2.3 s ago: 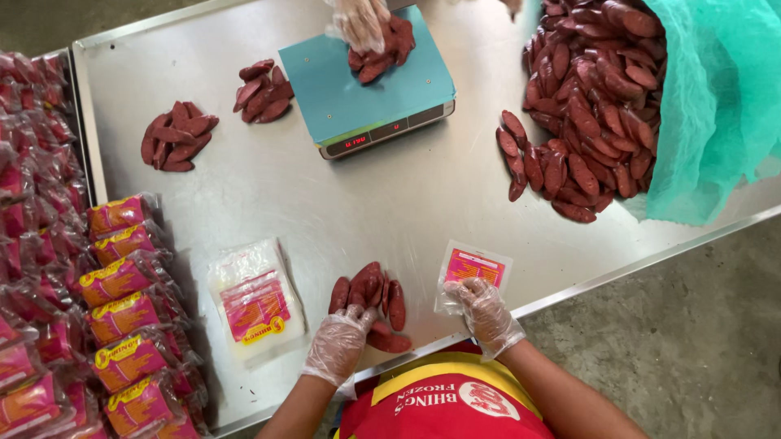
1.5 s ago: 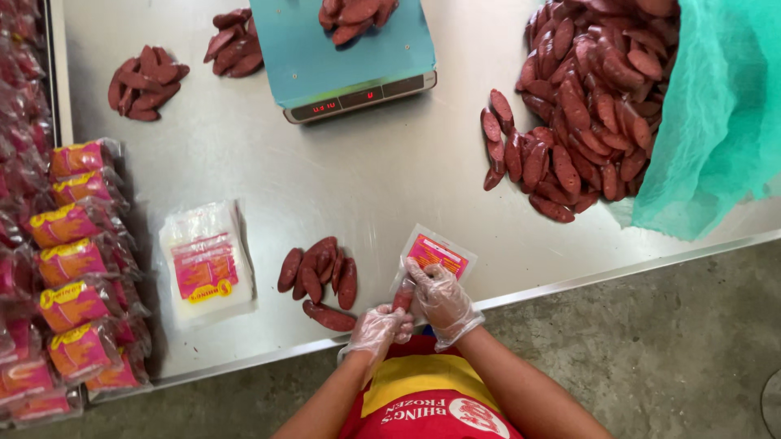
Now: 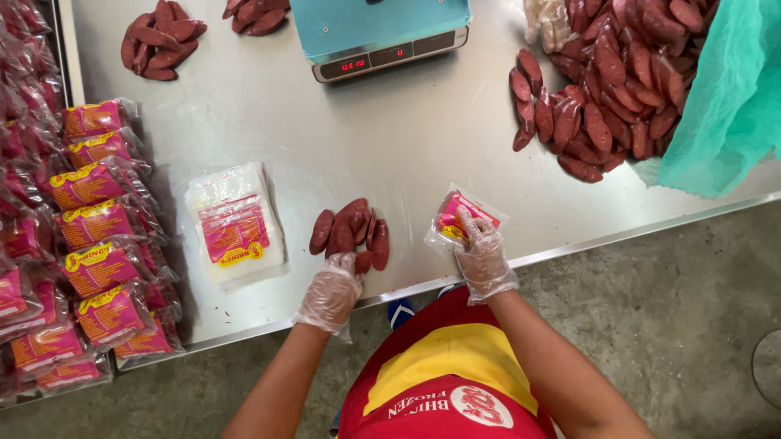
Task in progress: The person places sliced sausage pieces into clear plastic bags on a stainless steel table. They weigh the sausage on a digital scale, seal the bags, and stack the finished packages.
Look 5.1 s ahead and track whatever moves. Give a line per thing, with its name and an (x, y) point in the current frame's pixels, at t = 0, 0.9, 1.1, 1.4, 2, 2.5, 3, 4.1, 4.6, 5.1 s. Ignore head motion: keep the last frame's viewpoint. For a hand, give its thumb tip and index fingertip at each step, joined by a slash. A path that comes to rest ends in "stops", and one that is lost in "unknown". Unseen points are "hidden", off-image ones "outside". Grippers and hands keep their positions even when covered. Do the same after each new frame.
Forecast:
sausage slice: hidden (353, 245) (363, 255) (367, 262) (361, 258) (360, 260) (360, 279) (433, 266) (430, 267) hidden
left hand: (356, 283)/(354, 265) (370, 255)/(359, 241) (374, 264)/(369, 256) (363, 268)/(370, 262) (368, 264)/(371, 268) (365, 277)/(370, 270) (354, 259)/(360, 265) (432, 280)/(439, 258) (421, 270)/(426, 270) (445, 254)/(446, 251)
right hand: (461, 243)/(459, 210) (463, 245)/(461, 210) (464, 244)/(462, 209) (464, 246)/(463, 209) (465, 245)/(465, 209) (459, 247)/(462, 209) (369, 289)/(366, 277) (457, 248)/(457, 218) (459, 249)/(450, 219) (454, 255)/(446, 234)

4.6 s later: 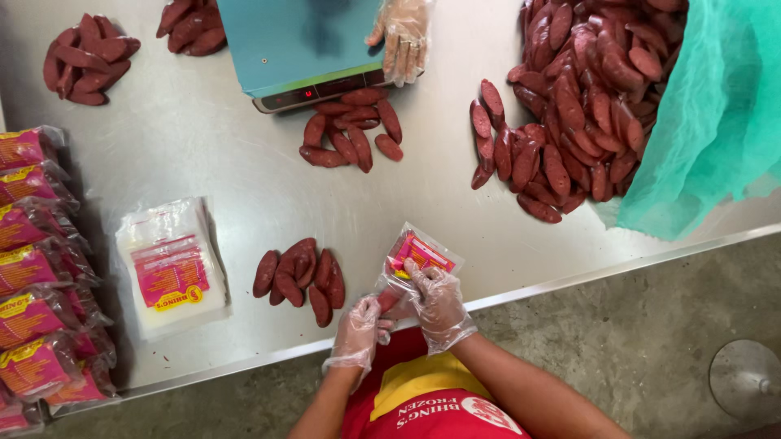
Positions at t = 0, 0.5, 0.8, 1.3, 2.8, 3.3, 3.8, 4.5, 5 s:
clear plastic bag with pink label: (417, 263) (423, 268) (418, 271) (414, 275) (422, 276) (417, 278) (420, 276) (437, 257) (435, 265)
sausage slice: (320, 305) (320, 305) (329, 305) (341, 306) hidden hidden hidden hidden hidden
sausage slice: (336, 285) (336, 285) (336, 285) (336, 285) (338, 289) (364, 295) (395, 309) hidden hidden
left hand: (378, 304)/(384, 302) (402, 288)/(404, 285) (347, 311)/(326, 293) (339, 318)/(342, 309) (346, 304)/(328, 287) (354, 306)/(357, 300) (390, 317)/(385, 314) (406, 293)/(411, 286) (436, 320)/(439, 298)
right hand: (414, 288)/(404, 260) (407, 298)/(398, 277) (412, 302)/(399, 271) (414, 305)/(426, 270) (450, 285)/(443, 278) (444, 281)/(438, 270) (437, 257)/(428, 245) (392, 290)/(382, 258) (402, 297)/(387, 272)

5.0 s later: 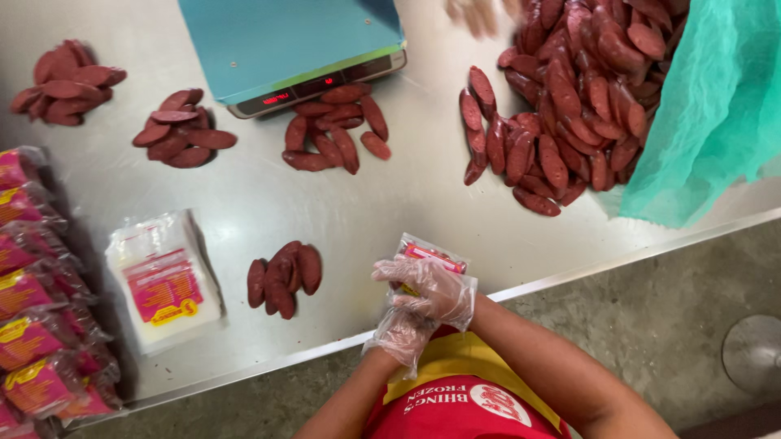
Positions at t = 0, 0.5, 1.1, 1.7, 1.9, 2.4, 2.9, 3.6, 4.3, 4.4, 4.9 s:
clear plastic bag with pink label: (430, 266) (417, 290) (413, 283) (424, 273) (422, 273) (423, 279) (415, 282) (423, 282) (426, 274) (428, 270) (423, 276)
small sausage slice: hidden hidden (309, 246) (309, 246) (309, 246) (300, 234) (395, 323) hidden hidden hidden hidden
sausage slice: hidden hidden (285, 294) (285, 294) (285, 294) (285, 294) (285, 294) (294, 292) (406, 319) hidden hidden
sausage slice: (309, 268) (309, 268) (309, 268) (309, 268) (309, 268) (309, 268) (309, 268) (309, 268) (309, 268) (309, 268) (336, 278)
left hand: (434, 318)/(436, 296) (295, 288)/(293, 279) (327, 317)/(317, 311) (407, 298)/(407, 286) (401, 309)/(408, 307) (308, 246)/(302, 237) (387, 336)/(381, 334) (296, 311)/(284, 303) (400, 327)/(396, 324) (423, 305)/(422, 304) (341, 287)/(335, 268)
right hand: (394, 302)/(380, 276) (393, 305)/(395, 281) (414, 311)/(413, 291) (417, 311)/(413, 291) (416, 313)/(412, 290) (413, 312)/(405, 289) (402, 316)/(395, 297) (419, 312)/(419, 278) (429, 313)/(428, 292) stops

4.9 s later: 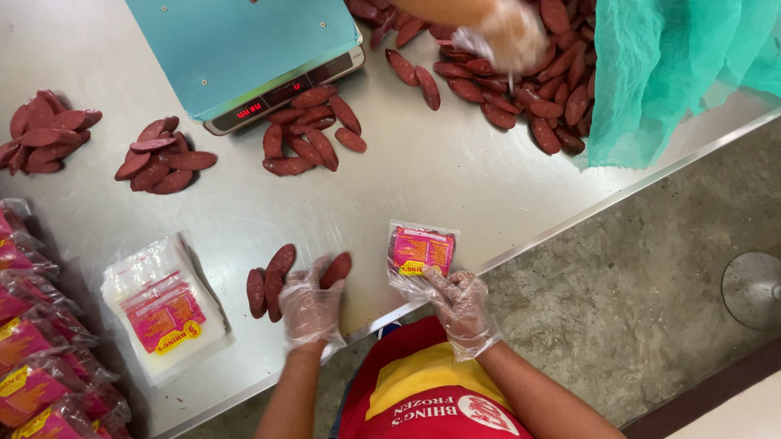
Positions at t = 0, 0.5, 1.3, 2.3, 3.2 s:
sausage slice: (336, 271) (405, 313) hidden hidden hidden
sausage slice: (273, 295) (273, 295) (273, 295) (404, 308) hidden
left hand: (342, 282)/(332, 264) (395, 325)/(397, 304) (427, 284)/(431, 285) (405, 317)/(409, 306) (293, 272)/(275, 254)

